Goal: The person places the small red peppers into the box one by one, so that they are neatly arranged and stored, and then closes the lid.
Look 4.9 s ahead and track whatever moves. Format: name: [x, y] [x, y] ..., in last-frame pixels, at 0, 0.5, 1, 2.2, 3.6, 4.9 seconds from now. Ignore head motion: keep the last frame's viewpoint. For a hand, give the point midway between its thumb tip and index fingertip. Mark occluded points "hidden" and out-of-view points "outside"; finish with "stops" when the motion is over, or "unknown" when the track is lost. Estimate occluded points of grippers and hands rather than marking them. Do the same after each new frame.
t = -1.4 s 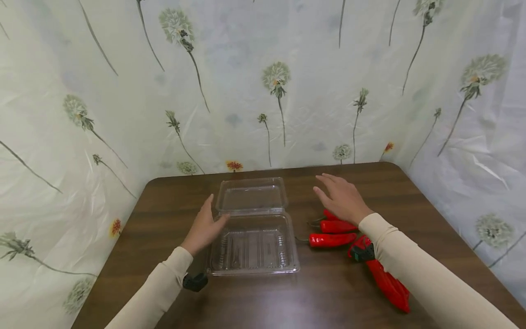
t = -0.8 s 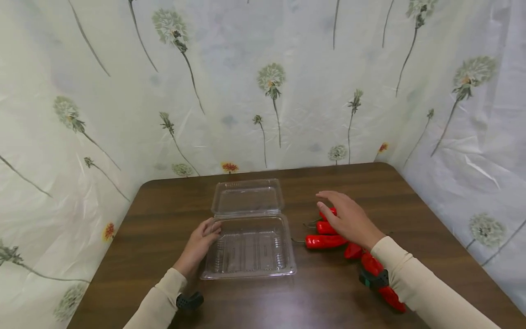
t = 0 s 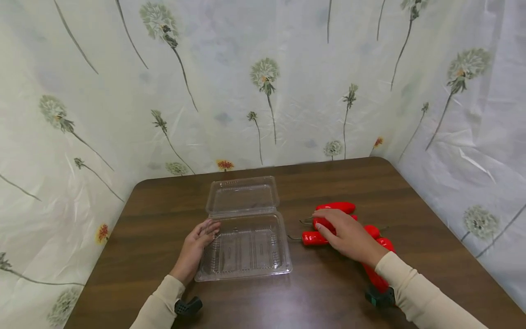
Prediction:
small red pepper: [322, 238] [322, 238] [322, 239] [318, 230] [279, 227] [236, 232]
right hand: [323, 221] [320, 234] [320, 238] [314, 230] [278, 226] [237, 231]

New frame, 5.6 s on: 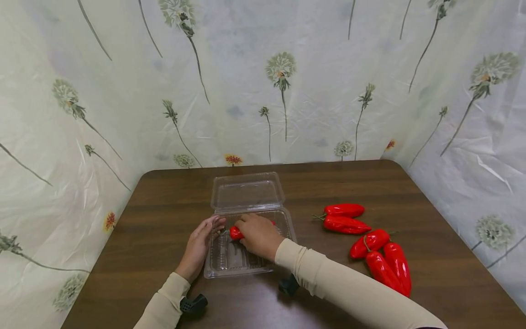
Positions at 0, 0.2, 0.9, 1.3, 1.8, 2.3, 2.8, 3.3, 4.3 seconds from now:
right hand: [249, 231] [250, 231] [250, 231] [251, 229] [255, 221] [263, 216] [271, 214] [280, 213] [315, 211]

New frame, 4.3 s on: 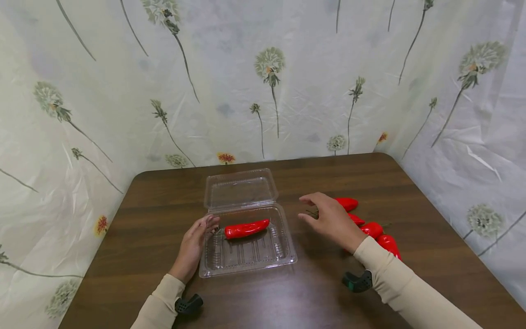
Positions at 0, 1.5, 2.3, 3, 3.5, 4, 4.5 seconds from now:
small red pepper: [342, 219] [339, 220] [338, 222] [324, 218] [318, 216] [312, 215] [299, 215]
right hand: [309, 207] [337, 218] [337, 220] [323, 217] [316, 215] [311, 215] [300, 215]

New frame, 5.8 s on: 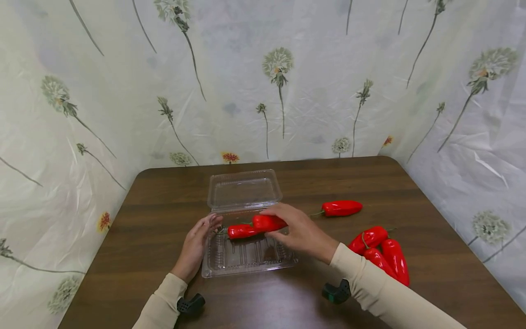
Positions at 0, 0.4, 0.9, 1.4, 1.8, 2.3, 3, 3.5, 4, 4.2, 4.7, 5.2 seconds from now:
small red pepper: [274, 223] [267, 229] [258, 235] [250, 239] stops
right hand: [274, 223] [268, 228] [261, 235] [254, 238] [252, 240] [253, 238] [286, 217] [322, 207] [341, 205] [342, 205] [340, 208] [341, 211]

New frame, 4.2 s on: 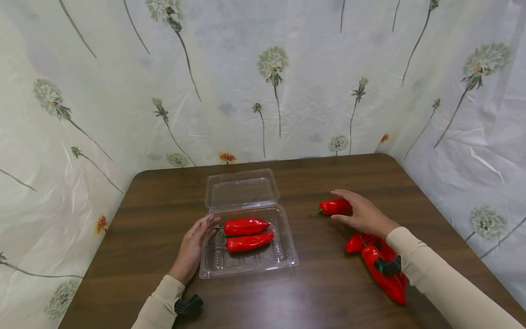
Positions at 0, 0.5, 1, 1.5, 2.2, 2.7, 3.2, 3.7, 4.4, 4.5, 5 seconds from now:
small red pepper: [339, 207] [339, 208] [338, 211] [335, 210] [313, 205] [301, 208] [289, 216] [277, 224] [257, 238] [254, 240] [248, 248]
right hand: [339, 204] [337, 207] [338, 210] [333, 210] [314, 206] [303, 208] [291, 216] [279, 225] [262, 237] [259, 239] [252, 248]

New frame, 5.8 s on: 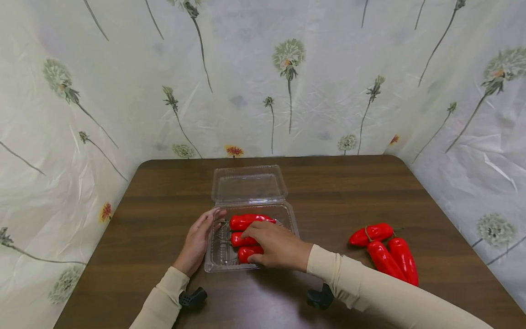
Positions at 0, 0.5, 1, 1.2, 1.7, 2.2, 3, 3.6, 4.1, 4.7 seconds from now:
small red pepper: [372, 234] [372, 234] [372, 234] [372, 234] [372, 234] [372, 234] [372, 234] [369, 235] [367, 231] [364, 225]
right hand: [256, 247] [270, 239] [290, 232] [295, 230] [318, 227] [356, 221] [381, 226] [370, 232] [370, 231] [367, 226]

